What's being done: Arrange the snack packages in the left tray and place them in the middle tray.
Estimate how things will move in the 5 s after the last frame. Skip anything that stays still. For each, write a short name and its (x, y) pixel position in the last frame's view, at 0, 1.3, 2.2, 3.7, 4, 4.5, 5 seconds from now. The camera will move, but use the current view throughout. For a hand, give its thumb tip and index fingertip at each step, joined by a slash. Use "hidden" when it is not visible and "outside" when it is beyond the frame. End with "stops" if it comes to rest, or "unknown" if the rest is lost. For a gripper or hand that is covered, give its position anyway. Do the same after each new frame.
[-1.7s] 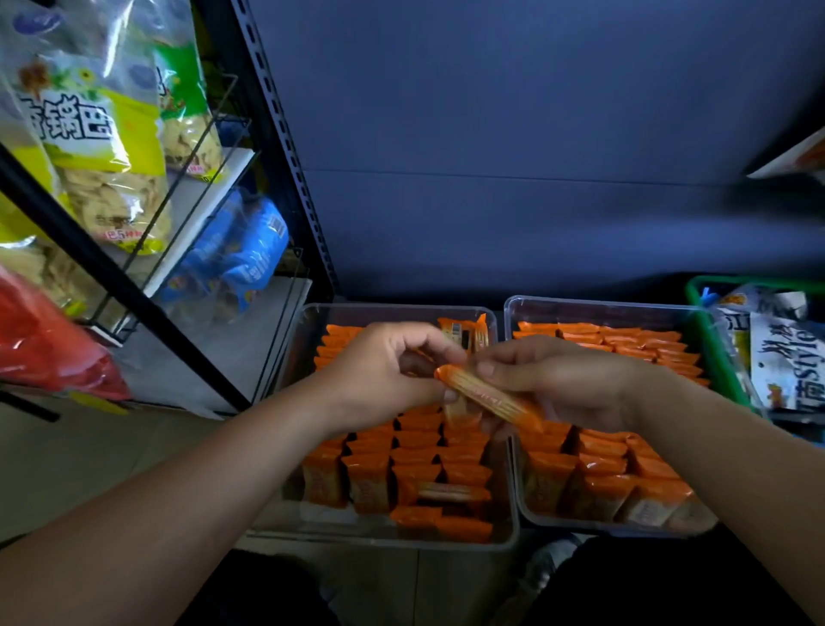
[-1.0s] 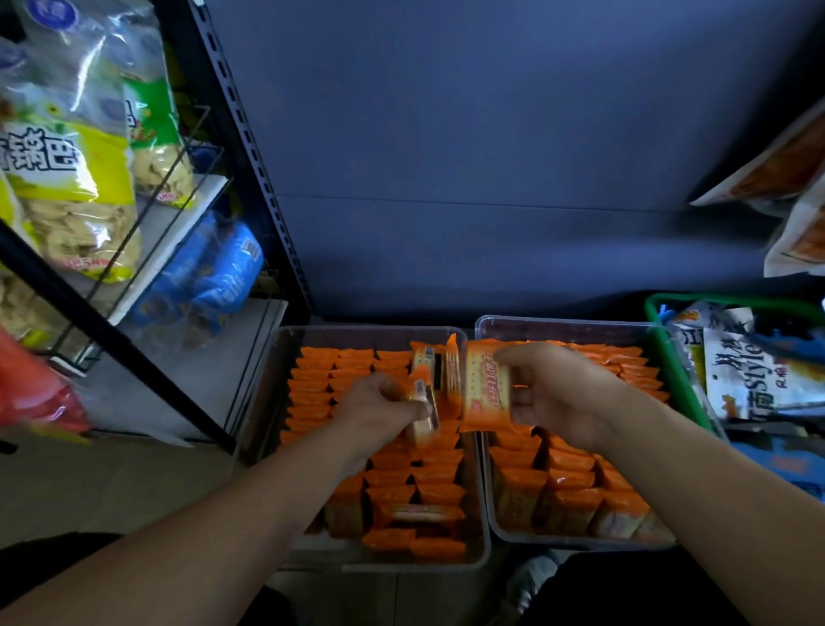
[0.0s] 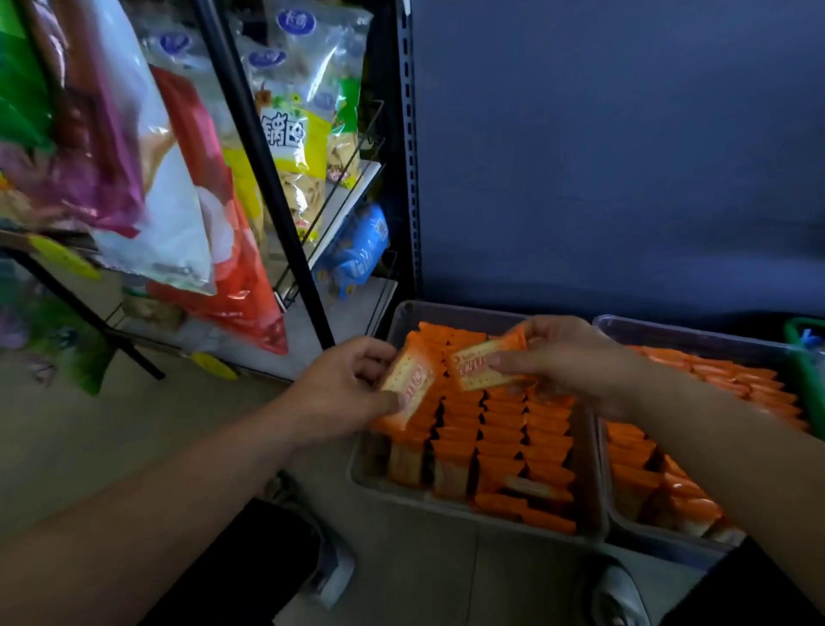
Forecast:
orange cracker packet: (487, 363) (448, 482) (448, 482) (448, 482) (448, 482) (448, 482) hidden
orange cracker packet: (410, 382) (404, 470) (404, 470) (404, 470) (404, 470) (404, 470) hidden
orange cracker packet: (531, 488) (531, 488) (510, 451) (444, 338) (403, 334) (385, 360) (399, 465)
orange cracker packet: (568, 359) (568, 359) (568, 359) (502, 356) (472, 357) (477, 347) (445, 473)
left hand: (402, 407)/(396, 364) (515, 468)/(513, 462) (497, 425)/(496, 430) (464, 382)/(423, 358) (423, 374)/(398, 309) (397, 394)/(390, 332) (391, 459)/(401, 450)
right hand: (491, 363)/(498, 352) (538, 518)/(534, 497) (546, 481)/(529, 411) (509, 349)/(495, 340) (469, 358)/(464, 341) (470, 381)/(451, 334) (451, 473)/(448, 450)

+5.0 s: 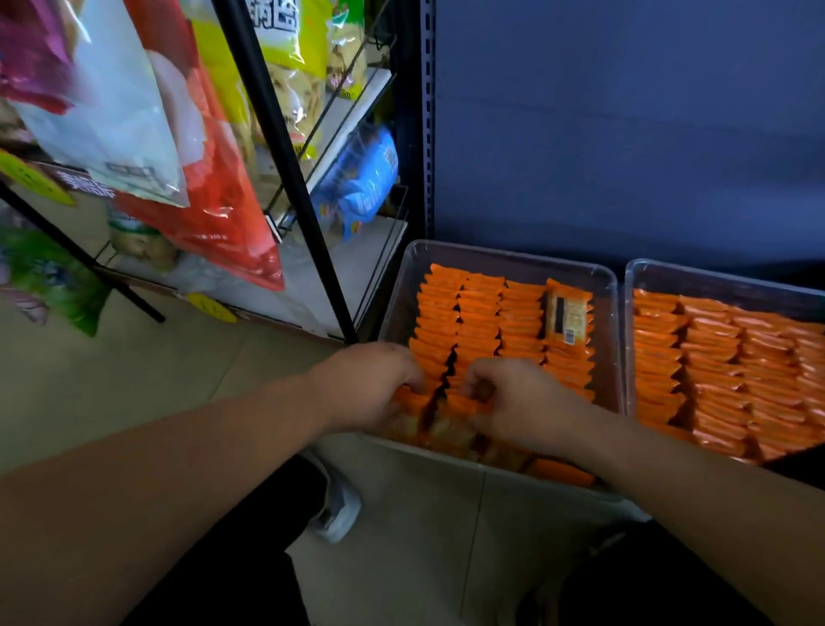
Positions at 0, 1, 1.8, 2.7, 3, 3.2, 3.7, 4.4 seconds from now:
orange cracker packet: (456, 422) (447, 436) hidden hidden hidden hidden hidden hidden
orange cracker packet: (567, 316) (567, 316) (567, 316) (587, 302) (579, 362) (557, 400) (563, 434) (574, 468)
left hand: (400, 406)/(411, 397) (407, 409)/(413, 392) (515, 428)/(518, 416) (588, 323)/(575, 308) (580, 369)/(576, 357) (551, 381)/(544, 343) (550, 411)/(566, 401) (556, 463)/(554, 460)
right hand: (465, 423)/(463, 399) (447, 435)/(447, 413) (568, 440)/(563, 383) (617, 297)/(618, 307) (591, 349)/(590, 327) (585, 386)/(576, 360) (588, 419)/(574, 399) (609, 406)/(614, 406)

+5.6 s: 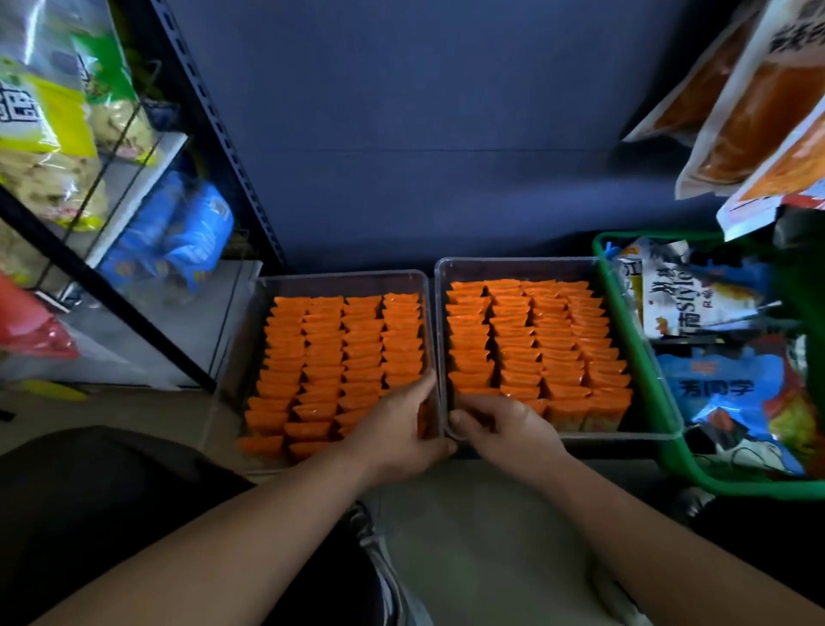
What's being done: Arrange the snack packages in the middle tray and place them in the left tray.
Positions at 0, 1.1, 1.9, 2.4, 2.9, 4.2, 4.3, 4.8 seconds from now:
left hand: (453, 441)/(429, 364) (530, 411)/(480, 426) (615, 420)/(617, 410) (599, 411)/(587, 393) (599, 374)/(590, 356) (571, 319)/(568, 297) (575, 316)/(570, 298) (549, 340)/(540, 330)
right hand: (456, 413)/(449, 413) (637, 402)/(637, 394) (653, 400)/(654, 397) (625, 398)/(620, 372) (621, 362)/(614, 342) (599, 330)/(589, 313) (598, 328)/(585, 311) (575, 342)/(567, 323)

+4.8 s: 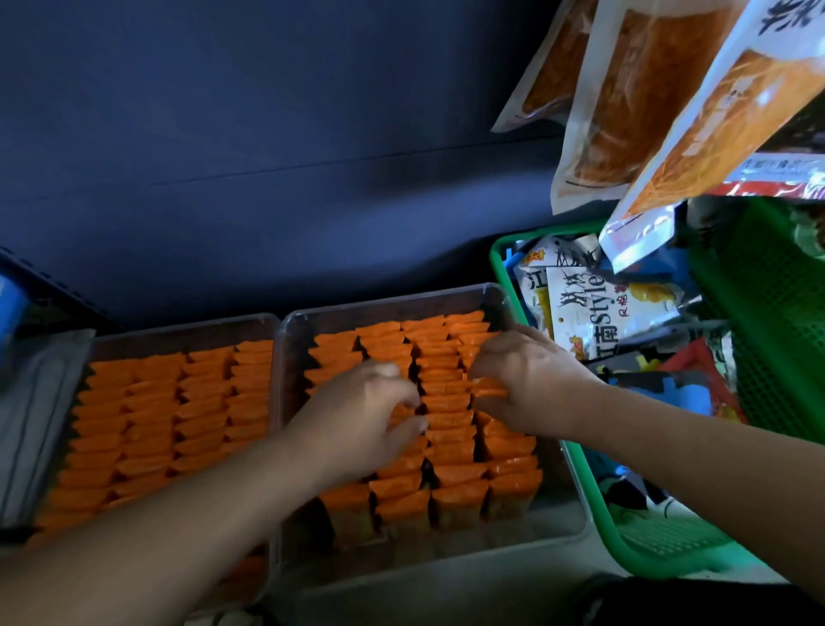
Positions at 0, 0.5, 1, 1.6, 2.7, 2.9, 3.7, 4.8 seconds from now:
left hand: (429, 413)/(422, 393) (447, 486)/(438, 454) (451, 477)/(443, 417) (385, 383)/(382, 342) (387, 489)/(383, 489) (380, 467)/(388, 465) (394, 486)/(378, 457) (386, 431)/(389, 405)
right hand: (468, 400)/(460, 371) (478, 487)/(458, 430) (472, 482)/(451, 429) (435, 368)/(418, 325) (416, 510)/(410, 461) (416, 510)/(413, 454) (420, 461)/(415, 422) (416, 415)/(400, 392)

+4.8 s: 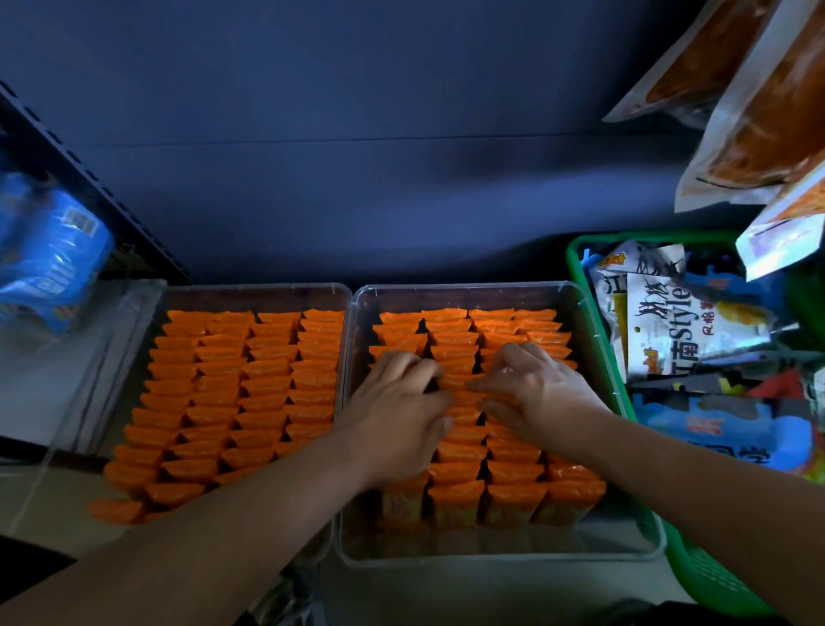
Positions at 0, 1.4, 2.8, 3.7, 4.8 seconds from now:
left hand: (451, 414)/(452, 390) (433, 352)/(452, 317) (354, 471)/(362, 433) (366, 465)/(390, 460) (386, 410)/(385, 377)
right hand: (480, 404)/(464, 378) (460, 357)/(451, 304) (401, 503)/(380, 454) (431, 450)/(427, 418) (415, 411)/(414, 372)

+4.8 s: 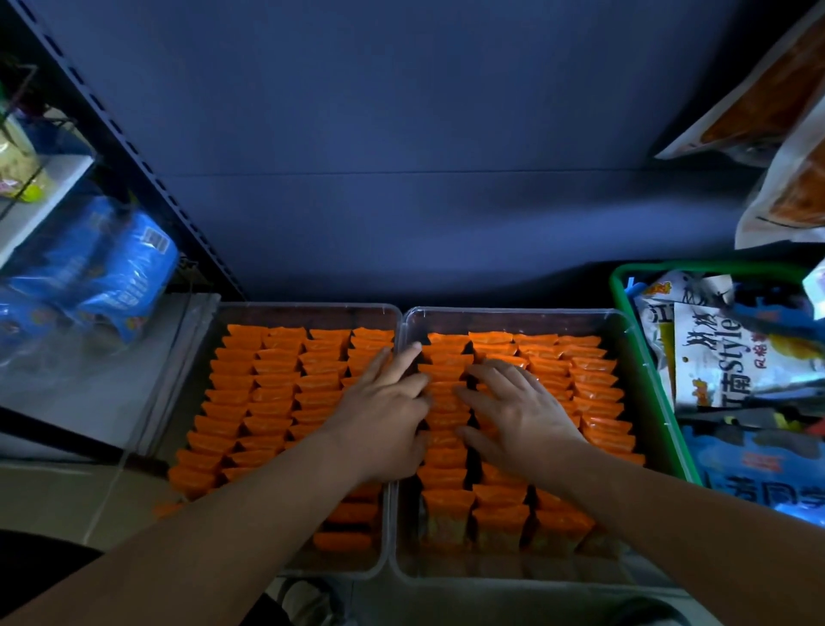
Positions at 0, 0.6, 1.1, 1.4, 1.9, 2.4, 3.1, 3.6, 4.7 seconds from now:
left hand: (435, 430)/(432, 397) (418, 422)/(455, 380) (433, 399)/(445, 366) (443, 377)/(440, 348) (430, 375)/(459, 336) (441, 363)/(449, 342) (423, 383)/(440, 379) (459, 502)/(447, 434) (460, 484)/(454, 454)
right hand: (462, 432)/(460, 393) (457, 435)/(456, 405) (460, 395)/(461, 341) (464, 387)/(462, 339) (462, 390)/(459, 342) (508, 373)/(508, 335) (467, 418)/(459, 371) (489, 476)/(488, 398) (500, 508)/(490, 414)

